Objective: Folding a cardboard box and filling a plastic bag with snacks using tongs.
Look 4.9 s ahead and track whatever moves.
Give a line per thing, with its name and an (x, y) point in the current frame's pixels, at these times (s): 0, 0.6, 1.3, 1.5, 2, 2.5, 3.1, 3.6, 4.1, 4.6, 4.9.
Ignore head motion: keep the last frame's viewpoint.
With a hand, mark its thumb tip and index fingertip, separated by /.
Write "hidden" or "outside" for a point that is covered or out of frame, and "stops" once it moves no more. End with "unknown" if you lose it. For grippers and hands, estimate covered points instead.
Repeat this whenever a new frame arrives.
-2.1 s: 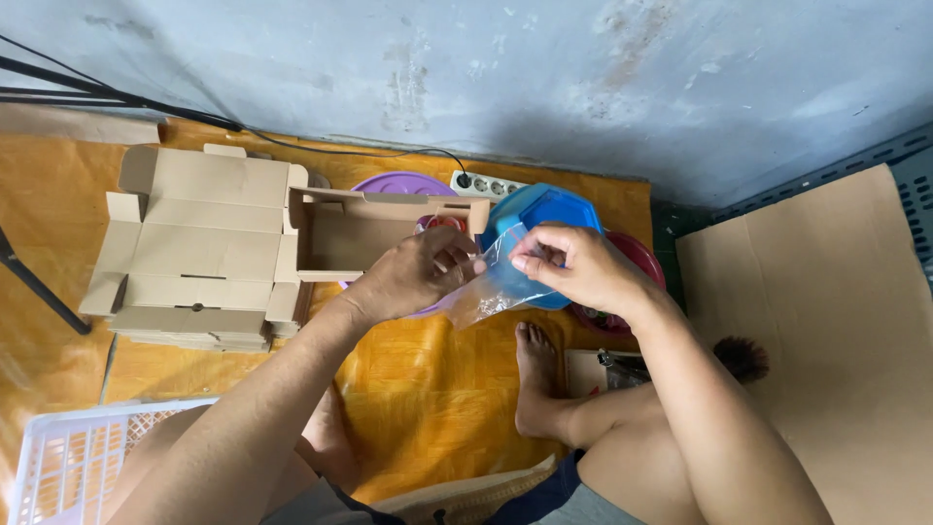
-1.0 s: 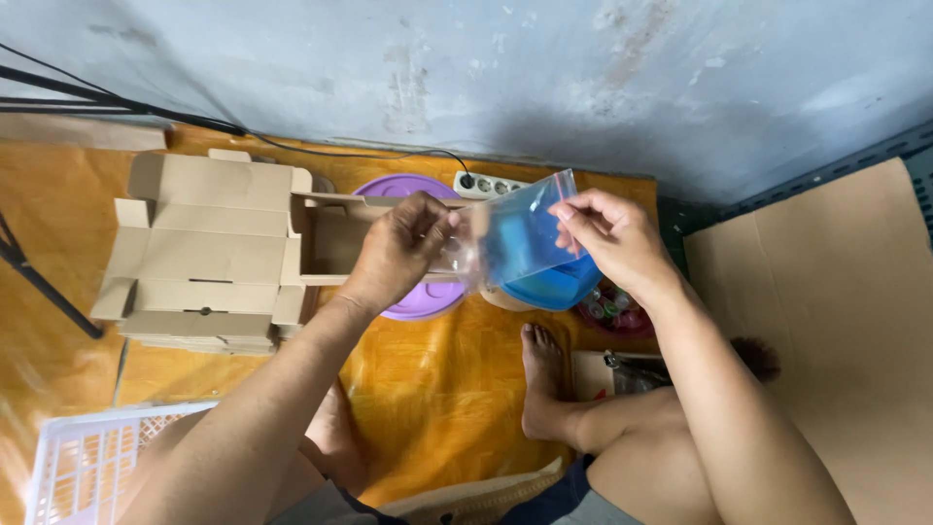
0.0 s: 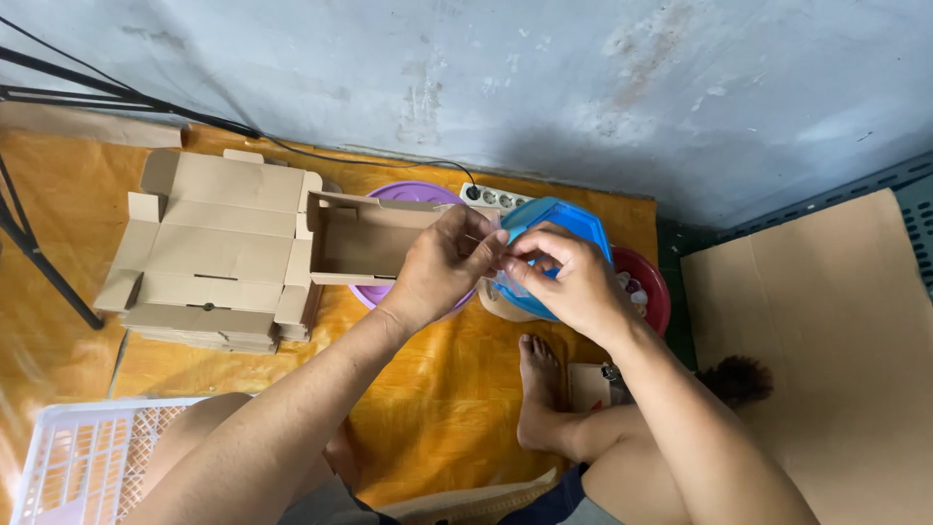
clear plastic zip bag: (499, 255) (501, 253) (515, 255) (512, 255) (463, 256) (456, 262) (451, 264) (460, 283) (469, 292) (474, 296) (485, 310)
blue plastic lid: (554, 245) (554, 245) (554, 245) (554, 245) (554, 250) (554, 249) (552, 321) (503, 343) (485, 391) stops
translucent container of snacks: (503, 302) (503, 302) (503, 302) (503, 302) (503, 302) (503, 302) (503, 302) (503, 302) (546, 260) (543, 285) (544, 298)
left hand: (503, 238)/(494, 238) (507, 245)/(505, 247) (498, 267)/(486, 269) (497, 269)/(492, 252) (444, 230)/(452, 222) (438, 239)/(446, 230) (432, 238)/(436, 230) (443, 257)/(449, 249) (452, 264)/(458, 256) (459, 263)/(465, 258) (471, 277)/(477, 271)
right hand: (507, 263)/(510, 256) (509, 269)/(515, 257) (538, 254)/(540, 239) (533, 253)/(535, 247) (541, 298)/(558, 264) (550, 296)/(556, 262) (535, 304)/(562, 326) (497, 358)/(514, 349) (541, 324)/(542, 300) (524, 323)/(537, 335) (557, 324)/(557, 318)

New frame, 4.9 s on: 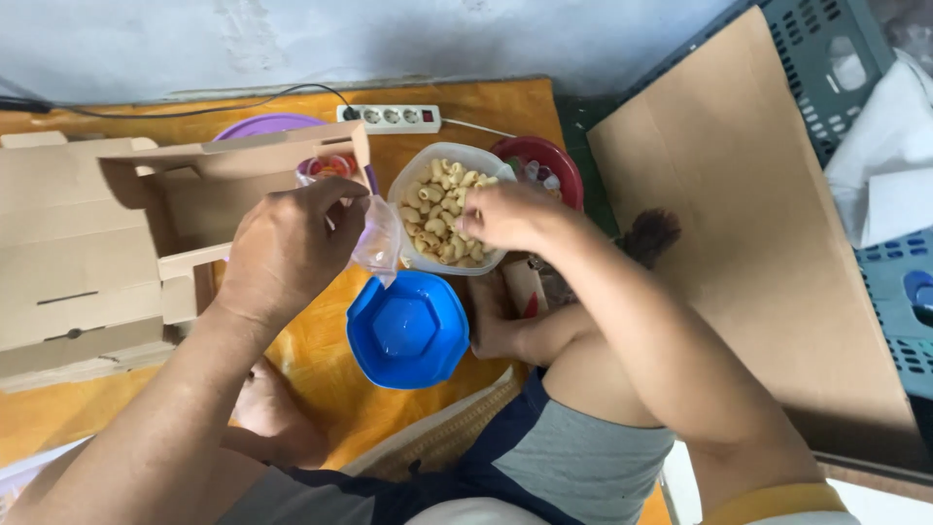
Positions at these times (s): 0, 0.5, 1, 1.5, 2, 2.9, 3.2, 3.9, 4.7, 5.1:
clear plastic zip bag: (378, 241) (402, 241) (428, 257) (436, 265) (452, 260) (445, 224) (449, 220) (443, 236) (445, 247) (431, 237)
metal tongs: hidden (570, 264) (570, 264) (570, 264) (571, 264) (648, 266) (528, 280) (578, 212) (516, 201) (542, 206)
dark feather duster: (644, 239) (644, 239) (628, 273) (665, 315) (682, 306) stops
left hand: (349, 208)/(355, 200) (372, 202)/(379, 189) (401, 220)/(406, 210) (406, 232)/(415, 221) (422, 236)/(432, 220) (423, 213)/(422, 197) (427, 209)/(426, 188) (415, 229)/(417, 217) (421, 235)/(421, 225) (404, 227)/(403, 217)
right hand: (467, 233)/(468, 226) (605, 349)/(578, 315) (586, 325)/(596, 334) (589, 332)/(585, 352) (580, 269)/(578, 283) (675, 330)/(675, 289) (578, 335)/(573, 281) (626, 258)/(617, 227) (548, 228)/(546, 198) (588, 240)/(586, 209)

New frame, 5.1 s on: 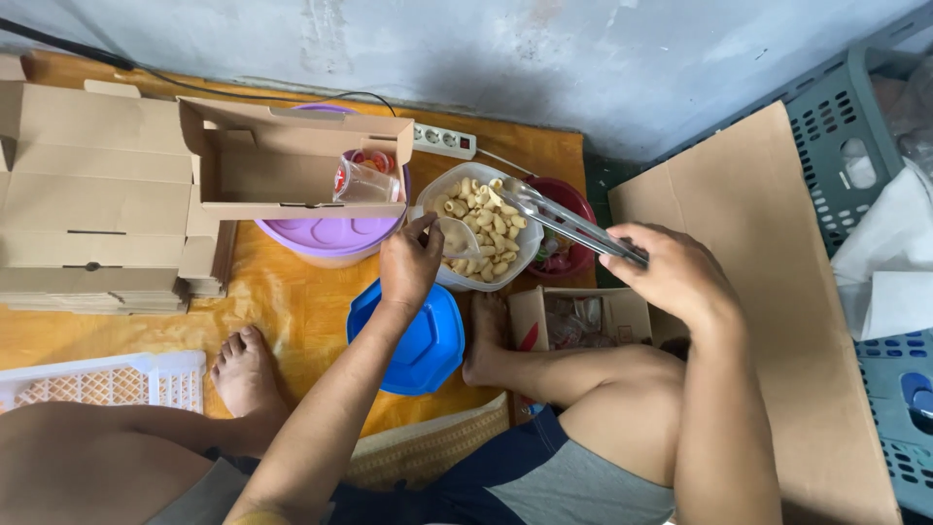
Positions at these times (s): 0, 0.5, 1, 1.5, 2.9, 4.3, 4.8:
metal tongs: (569, 223) (549, 244) (564, 227) (528, 235) (573, 224) (534, 218) (559, 225)
pale yellow snack piece: (497, 188) (454, 219) hidden hidden hidden hidden hidden
pale yellow snack piece: hidden hidden hidden hidden hidden (509, 204) (463, 179)
right hand: (607, 260)/(608, 234) (599, 287)/(593, 250) (602, 270)/(600, 239) (563, 264)/(559, 235) (600, 260)/(598, 230) (550, 246)/(560, 226) (598, 259)/(597, 237)

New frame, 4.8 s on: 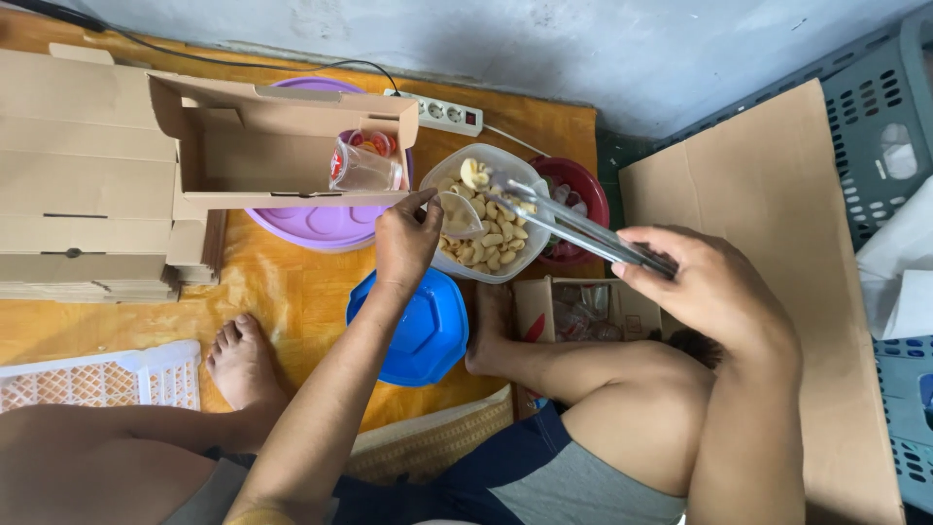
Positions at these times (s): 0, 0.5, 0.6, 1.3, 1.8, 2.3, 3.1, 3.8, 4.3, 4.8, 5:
metal tongs: (580, 229) (594, 224) (576, 227) (521, 246) (556, 234) (561, 247) (540, 248) (588, 239) (577, 241) (559, 235) (536, 232)
left hand: (434, 204)/(437, 192) (431, 194)/(432, 186) (430, 194)/(432, 184) (431, 197)/(434, 186) (430, 198)/(433, 190) (433, 199)/(436, 189) (436, 202)/(437, 193) (437, 201)/(440, 193) (439, 198)/(441, 190) (427, 188)/(430, 181) (420, 181)/(424, 174)
right hand: (622, 268)/(620, 241) (628, 267)/(627, 240) (614, 264)/(616, 240) (553, 283)/(557, 258) (589, 270)/(594, 247) (616, 297)/(611, 263) (582, 275)/(575, 247) (637, 287)/(629, 248) (630, 285)/(621, 251) (596, 267)/(596, 238) (577, 258)/(573, 231)

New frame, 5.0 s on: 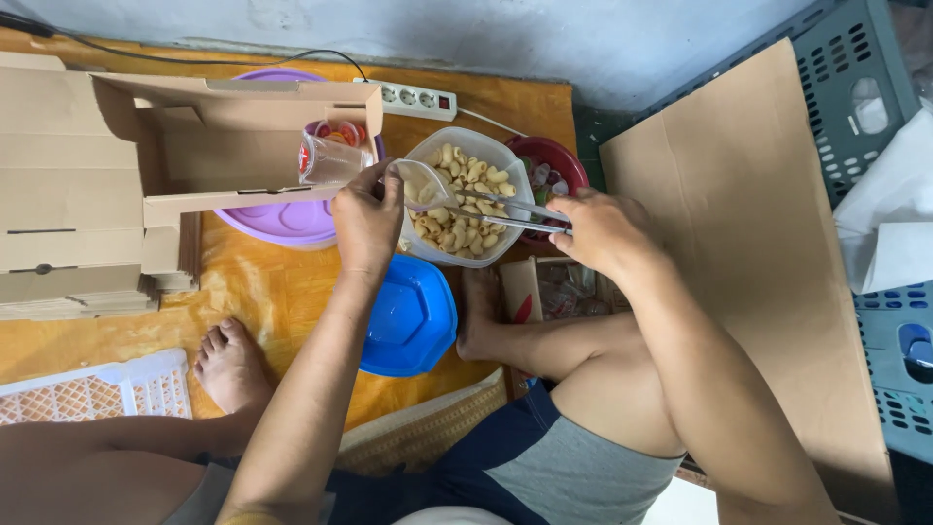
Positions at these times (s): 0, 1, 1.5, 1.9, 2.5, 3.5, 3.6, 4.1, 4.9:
clear plastic zip bag: (423, 187) (441, 200) (435, 195) (431, 196) (433, 191) (433, 195) (433, 196) (435, 193) (441, 198)
metal tongs: (513, 213) (567, 203) (551, 214) (517, 226) (495, 221) (538, 221) (538, 220) (551, 213) (534, 204)
left hand: (390, 170)/(394, 162) (416, 183)/(417, 173) (410, 177)/(412, 170) (403, 176)/(405, 166) (406, 175)/(408, 165) (411, 176)/(412, 168) (411, 176)/(412, 167) (410, 175)/(411, 165) (416, 182)/(417, 173)
right hand: (556, 236)/(550, 209) (615, 242)/(606, 212) (608, 260)/(596, 225) (556, 249)/(553, 224) (532, 241)/(529, 222) (596, 264)/(586, 228) (598, 263)/(587, 227) (603, 256)/(592, 220) (571, 221)/(570, 212)

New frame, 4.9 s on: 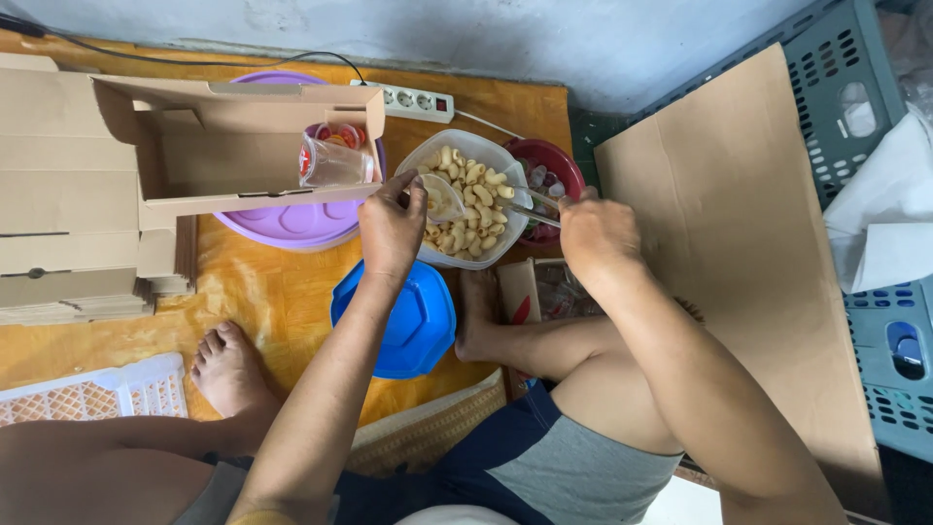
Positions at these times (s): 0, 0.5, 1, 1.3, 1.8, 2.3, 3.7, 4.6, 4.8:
metal tongs: (534, 206) (565, 207) (549, 222) (570, 198) (525, 192) (571, 200) (537, 209) (550, 227) (544, 225)
pale yellow snack piece: (504, 191) (491, 177) hidden hidden hidden hidden hidden hidden hidden
right hand: (571, 223)/(569, 214) (612, 245)/(611, 214) (606, 270)/(595, 229) (609, 235)/(609, 206) (568, 210)/(562, 195) (609, 231)/(607, 204) (563, 231)/(568, 211) (607, 267)/(594, 234) (603, 266)/(591, 233)

